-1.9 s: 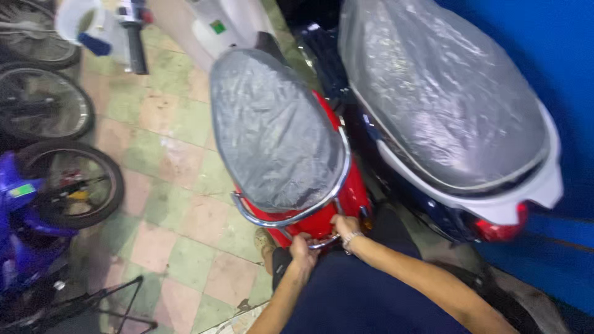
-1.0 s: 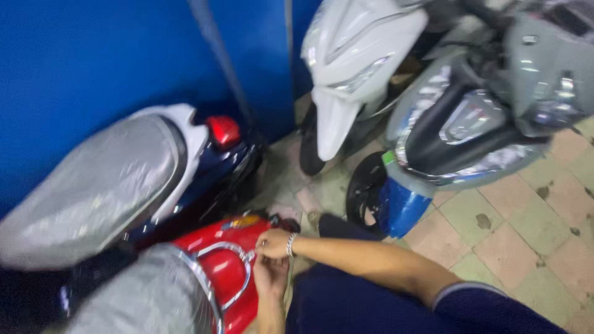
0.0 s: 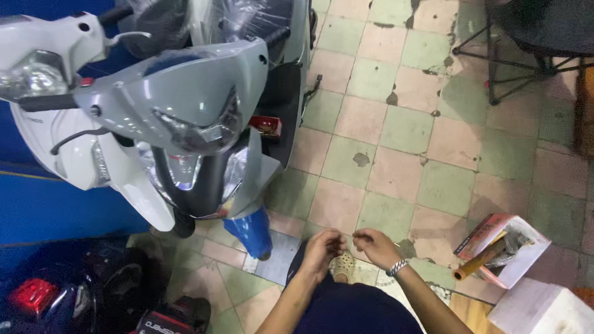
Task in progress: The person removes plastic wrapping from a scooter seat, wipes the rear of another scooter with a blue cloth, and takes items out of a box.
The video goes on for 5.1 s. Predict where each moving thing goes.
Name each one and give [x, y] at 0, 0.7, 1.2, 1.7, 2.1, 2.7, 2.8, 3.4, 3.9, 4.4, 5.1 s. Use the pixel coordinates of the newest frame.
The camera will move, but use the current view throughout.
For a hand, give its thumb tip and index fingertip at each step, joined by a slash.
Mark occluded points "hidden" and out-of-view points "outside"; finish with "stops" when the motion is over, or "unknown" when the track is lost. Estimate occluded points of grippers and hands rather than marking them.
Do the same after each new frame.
dark smartphone: hidden outside outside outside outside [241, 8] [236, 14] outside [511, 1] [548, 8] hidden
blue and white pen: hidden hidden outside outside outside outside outside outside [530, 10] [561, 6] hidden
small yellow and orange pad: hidden hidden outside outside outside outside outside outside [528, 15] [567, 14] hidden
left hand: [332, 235]/[337, 236] [355, 47]/[358, 48] outside outside outside [259, 6]/[237, 25] [252, 14]/[227, 25] outside [517, 3]/[498, 14] [543, 21]/[529, 20] outside
right hand: [357, 241]/[355, 236] [381, 71]/[378, 73] outside outside outside outside outside outside [514, 26]/[510, 36] [547, 32]/[554, 39] outside

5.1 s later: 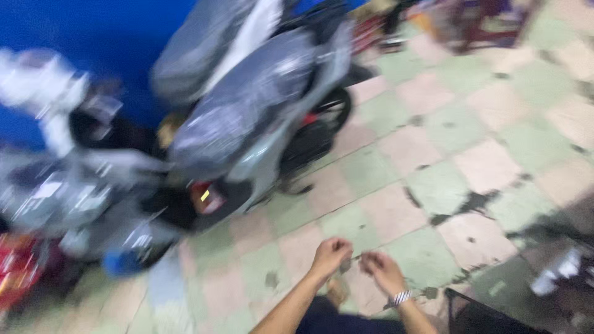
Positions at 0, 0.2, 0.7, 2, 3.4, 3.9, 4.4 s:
red box of metal parts: [206, 197] [206, 197] [206, 197] [210, 176] hidden [278, 80] [218, 60]
small brown cardboard box: [170, 132] [170, 132] [170, 132] [170, 132] [198, 140] [164, 102] [197, 112]
white charger with cable: [165, 141] [165, 141] [165, 141] [165, 141] [203, 146] [161, 92] [185, 98]
left hand: [350, 242]/[352, 242] [298, 227]/[300, 226] [241, 180]/[243, 177] [219, 187]/[223, 189] [189, 146]/[184, 150] [161, 119]/[157, 118] [193, 129]/[189, 136]
right hand: [366, 259]/[363, 255] [308, 232]/[307, 227] [248, 181]/[250, 177] [174, 139]/[173, 130] unknown

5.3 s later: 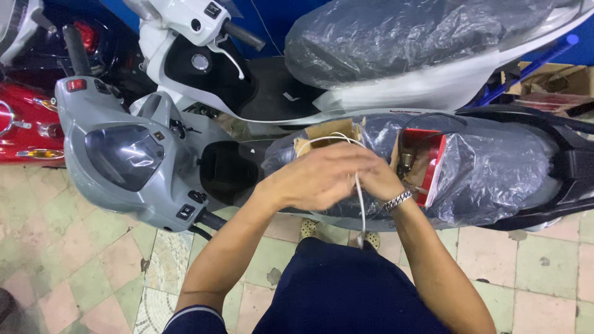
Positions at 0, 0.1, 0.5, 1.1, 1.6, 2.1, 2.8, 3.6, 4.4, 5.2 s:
small brown cardboard box: [329, 137] [329, 137] [329, 137] [329, 137] [329, 137] [329, 137] [329, 137] [329, 137] [329, 137] [339, 152]
white charger with cable: [353, 162] [348, 169] [322, 160] [341, 167] [332, 164] [338, 156] [338, 165] [340, 160] [342, 152] [341, 151]
left hand: [351, 180]/[371, 164] [346, 161]/[361, 151] [286, 143]/[292, 112] [302, 170]/[303, 174] [305, 145]/[306, 137] [326, 128]/[336, 118] [333, 161]/[328, 135] [298, 150]/[300, 144] [341, 154]/[343, 149] [308, 158]/[297, 136]
right hand: [351, 168]/[344, 162] [345, 169]/[338, 167] [333, 169]/[329, 167] [338, 174]/[330, 169] [337, 180]/[352, 149] [338, 184]/[332, 155] [348, 179]/[350, 153] [334, 193]/[332, 186] [342, 176]/[346, 156] [324, 179]/[322, 160]

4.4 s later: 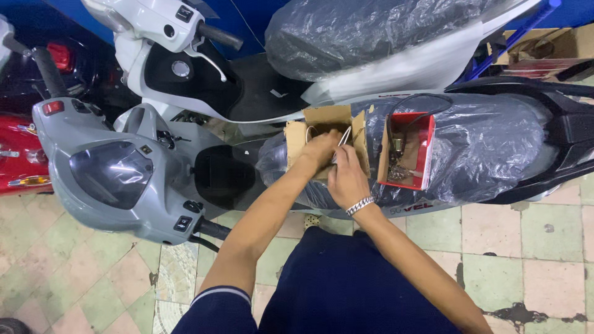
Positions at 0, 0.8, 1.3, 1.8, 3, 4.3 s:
red box of metal parts: [407, 150] [407, 150] [413, 149] [420, 154] outside hidden
small brown cardboard box: [327, 139] [322, 147] [364, 145] [403, 180] outside hidden
white charger with cable: [332, 144] [329, 144] [366, 145] [434, 210] outside hidden
left hand: [333, 146]/[333, 140] [298, 154]/[284, 134] [330, 153]/[329, 141] [325, 150]/[326, 145] outside [398, 263]/[404, 266]
right hand: [334, 168]/[335, 148] [317, 174]/[312, 155] [372, 171]/[385, 159] [372, 173]/[378, 171] outside [419, 285]/[416, 276]

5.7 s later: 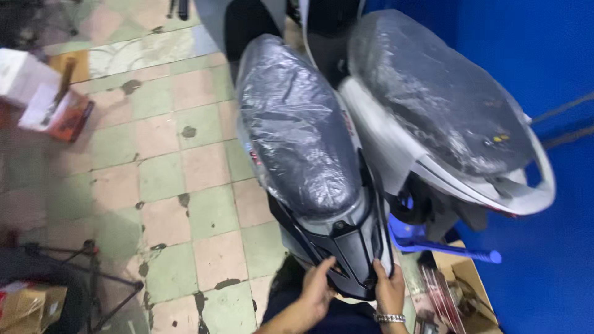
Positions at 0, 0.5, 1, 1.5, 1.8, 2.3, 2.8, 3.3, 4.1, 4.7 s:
grey Velia scooter: [288, 102] [281, 98] [277, 97] [250, 106] [223, 114] [219, 114] [215, 123] [201, 129] [194, 209] [194, 209]
left hand: [331, 256]/[335, 260] [324, 243]/[328, 256] [317, 245]/[312, 266] [232, 269]/[221, 289] [175, 276]/[163, 295] [127, 277]/[118, 291] [151, 288]/[143, 304] [182, 297]/[179, 315] outside outside
right hand: [376, 262]/[379, 264] [379, 242]/[378, 244] [358, 238]/[359, 244] [280, 264]/[291, 281] [222, 274]/[228, 293] [176, 279]/[179, 301] [195, 285]/[202, 306] [222, 287]/[232, 305] outside outside

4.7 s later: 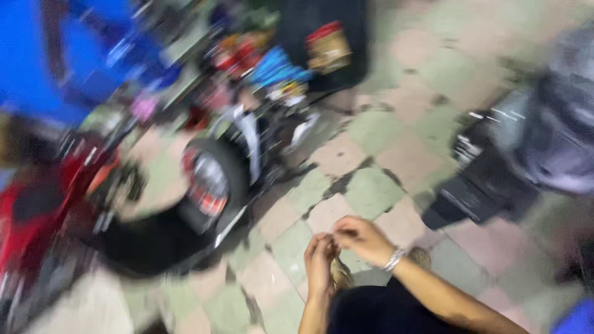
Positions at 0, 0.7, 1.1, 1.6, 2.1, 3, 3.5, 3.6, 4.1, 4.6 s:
black phone with silver edge: outside outside outside outside outside outside [514, 263] [474, 255] [360, 126] [327, 52]
left hand: [328, 235]/[333, 235] [558, 263]/[557, 265] outside [586, 196]/[586, 186] [574, 183]/[573, 180] outside [500, 267]/[500, 278] [458, 257]/[461, 269] [335, 172]/[344, 181] [316, 138]/[326, 152]
right hand: [341, 236]/[338, 232] outside outside outside [585, 223]/[580, 225] outside [502, 278]/[498, 279] [466, 269]/[464, 272] [364, 134]/[364, 141] [326, 121]/[323, 125]

